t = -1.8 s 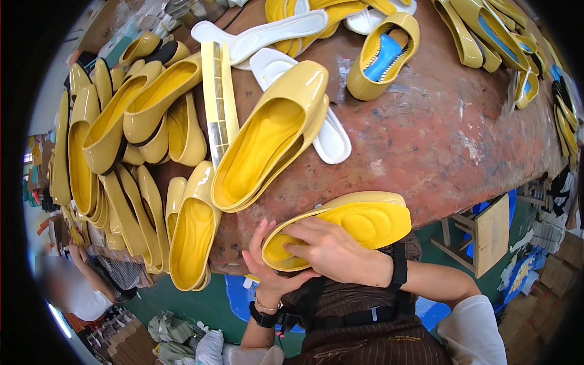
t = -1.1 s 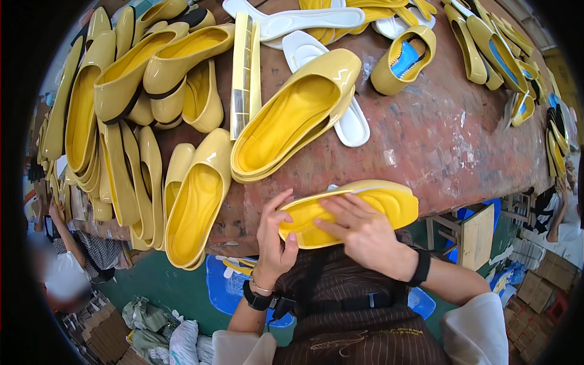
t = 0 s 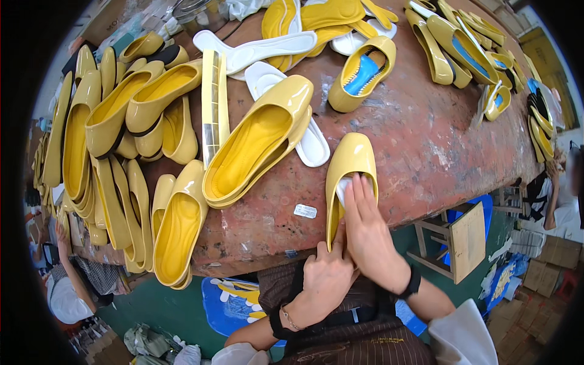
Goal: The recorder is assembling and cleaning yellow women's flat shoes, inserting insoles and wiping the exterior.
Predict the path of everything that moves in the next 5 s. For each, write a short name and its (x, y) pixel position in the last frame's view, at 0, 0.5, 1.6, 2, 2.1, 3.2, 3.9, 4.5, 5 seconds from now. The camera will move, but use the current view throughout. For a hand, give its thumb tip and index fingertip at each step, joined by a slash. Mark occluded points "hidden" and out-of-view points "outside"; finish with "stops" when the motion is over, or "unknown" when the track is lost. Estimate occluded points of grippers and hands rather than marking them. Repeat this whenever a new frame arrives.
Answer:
yellow flat shoe: (349, 187) (348, 192) (350, 204) (349, 192) stops
yellow and white insole: (343, 193) (341, 210) (351, 200) stops
yellow sticker sheet: (214, 105) (214, 105) (219, 100) (370, 207) (393, 255) (382, 245) (367, 259) (348, 266) (346, 272)
left hand: (354, 264)/(347, 242) (354, 265)/(346, 252) (218, 134)/(207, 126) (283, 241)/(281, 220) (321, 266)/(324, 247) (335, 266)/(338, 242) (318, 253)/(332, 237) (311, 257)/(319, 243) (320, 266)/(317, 259)
right hand: (354, 213)/(352, 175) (347, 219)/(346, 181) (395, 216)/(386, 200) (373, 241)/(359, 225) (351, 250)/(343, 237) (367, 251)/(359, 244) (351, 253)/(330, 239) (333, 255)/(327, 243) (342, 255)/(336, 248)

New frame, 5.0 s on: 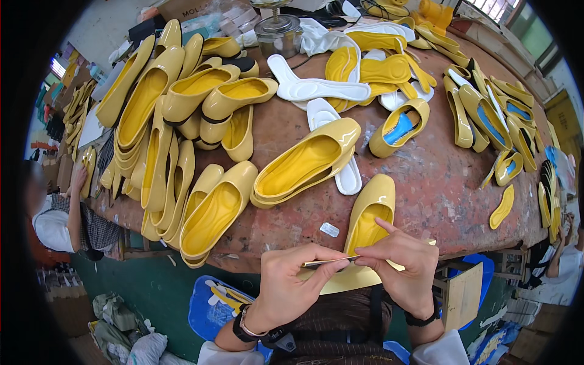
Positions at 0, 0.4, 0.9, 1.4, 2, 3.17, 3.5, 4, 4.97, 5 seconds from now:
yellow sticker sheet: (360, 272) (361, 273) (364, 268) (361, 272) (359, 265) (368, 259) (363, 255) (349, 242) (343, 234) (343, 233)
left hand: (343, 261)/(341, 255) (341, 258)/(337, 255) (341, 257)/(339, 250) (332, 251)/(338, 243) (334, 253)/(337, 245) (337, 257)/(333, 253) (342, 262)/(337, 253) (342, 265)/(335, 253) (333, 256)/(326, 239) (333, 255)/(325, 238)
right hand: (360, 258)/(358, 249) (358, 257)/(361, 252) (358, 261)/(345, 246) (357, 258)/(343, 253) (364, 249)/(366, 236) (356, 261)/(353, 248) (356, 251)/(367, 233) (350, 257)/(357, 242) (339, 273)/(341, 264) (338, 278)/(341, 270)

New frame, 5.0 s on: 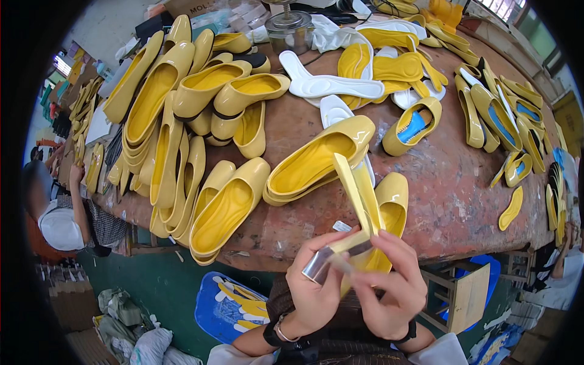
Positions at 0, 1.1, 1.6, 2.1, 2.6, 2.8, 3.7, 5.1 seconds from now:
yellow sticker sheet: (359, 233) (388, 245) (393, 251) (393, 252) (395, 261) (396, 260) (423, 172) (423, 172)
yellow flat shoe: (318, 156) (318, 156) (318, 156) (318, 156) (318, 156) (318, 156) (326, 144) (161, 90)
yellow flat shoe: (326, 177) (326, 177) (326, 177) (326, 177) (326, 177) (326, 177) (326, 177) (315, 166)
small silver sticker: (341, 264) (401, 236) (399, 238) (397, 238) (390, 260) (396, 257) (490, 176) (491, 185)
left hand: (349, 254)/(341, 237) (357, 265)/(364, 233) (356, 268)/(358, 232) (350, 267)/(349, 225) (347, 270)/(354, 230) (351, 259)/(349, 213) (307, 177)/(296, 168) (306, 192)/(301, 181)
right hand: (353, 277)/(356, 269) (373, 272)/(379, 256) (368, 277)/(380, 259) (364, 274)/(378, 256) (362, 287)/(370, 271) (368, 281)/(373, 268) (446, 232)/(486, 183) (442, 250)/(487, 192)

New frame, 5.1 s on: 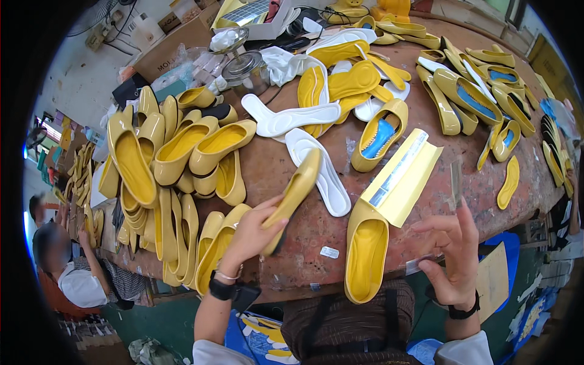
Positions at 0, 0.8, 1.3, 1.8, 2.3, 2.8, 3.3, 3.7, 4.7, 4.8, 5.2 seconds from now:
yellow flat shoe: (367, 250) (367, 250) (367, 250) (367, 250) (333, 257) (308, 267) (308, 266) (305, 265) (117, 139) (118, 135) (119, 129)
yellow sticker sheet: (401, 178) (401, 178) (401, 178) (401, 178) (401, 178) (401, 178) (401, 178) (401, 178) (406, 183) (424, 179) (451, 179)
yellow flat shoe: (292, 201) (308, 274) (154, 209) (114, 124) (101, 157) (101, 157) (101, 157) (101, 157) hidden hidden hidden
small silver sticker: (456, 182) (306, 188) (384, 219) (436, 241) (417, 262) (328, 294) (332, 277) (323, 281) hidden hidden hidden
left hand: (288, 227)/(283, 216) (280, 299)/(299, 280) (148, 257)/(133, 235) (132, 149)/(121, 141) (323, 299)/(327, 272) (264, 315)/(295, 281) (273, 329)/(300, 287) (269, 329)/(294, 298) (115, 160)/(110, 153) (116, 165)/(109, 154) (214, 205)/(201, 173)
right hand: (417, 260)/(450, 194) (338, 292)/(312, 214) (445, 190)/(463, 177) (443, 237)/(446, 233) (418, 262)/(423, 251) (329, 299)/(334, 286) (327, 281)/(339, 270) (320, 273)/(359, 220) (406, 201)/(393, 182) (426, 190)/(417, 172) (347, 199)/(330, 186)

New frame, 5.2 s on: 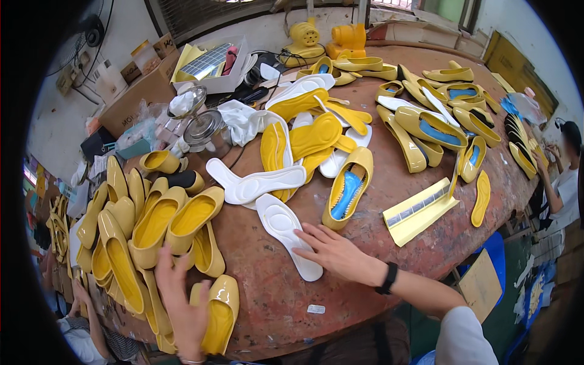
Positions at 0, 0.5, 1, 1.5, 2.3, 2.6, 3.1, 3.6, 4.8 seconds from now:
yellow and white insole: (288, 236) (387, 285) (484, 254) (476, 249) (319, 304) (308, 307) (305, 309) (305, 310) (306, 292)
yellow flat shoe: (431, 128) (431, 128) (426, 133) (385, 243) (301, 299) (297, 301) (295, 301) (299, 304) (310, 287)
left hand: (199, 285)/(181, 258) (335, 228)/(336, 207) (465, 163)/(454, 142) (366, 308)/(354, 296) (303, 339)/(241, 327) (305, 340)/(238, 331) (302, 344)/(248, 319) (275, 330)/(271, 325) (339, 336)/(328, 312)
right hand: (324, 257)/(306, 248) (379, 290)/(378, 264) (476, 264)/(465, 256) (482, 243)/(458, 238) (305, 330)/(293, 321) (296, 334)/(284, 324) (295, 339)/(279, 330) (301, 332)/(292, 327) (324, 297)/(318, 272)

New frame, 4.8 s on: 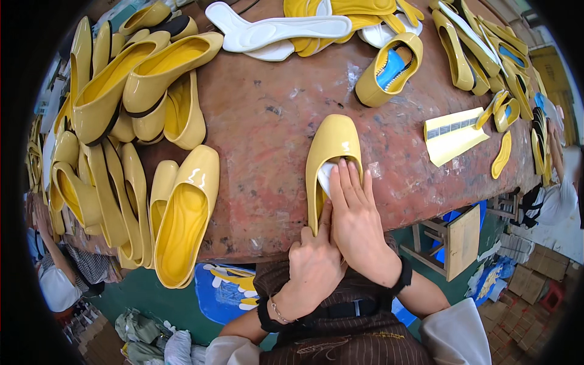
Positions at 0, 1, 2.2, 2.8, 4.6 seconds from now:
yellow sticker sheet: (454, 135) (454, 135) (352, 222) (342, 253) (336, 271)
yellow and white insole: (327, 181) (326, 177) (267, 177) stops
yellow flat shoe: (332, 173) (325, 170) (275, 163) stops
left hand: (340, 250)/(334, 215) (336, 250)/(328, 224) (349, 233)/(361, 179) (362, 250)/(369, 235) (382, 241)/(369, 243)
right hand: (337, 193)/(337, 157) (318, 176)/(322, 164) (410, 214)/(409, 187) (406, 242)/(399, 231) (406, 246)/(400, 233)

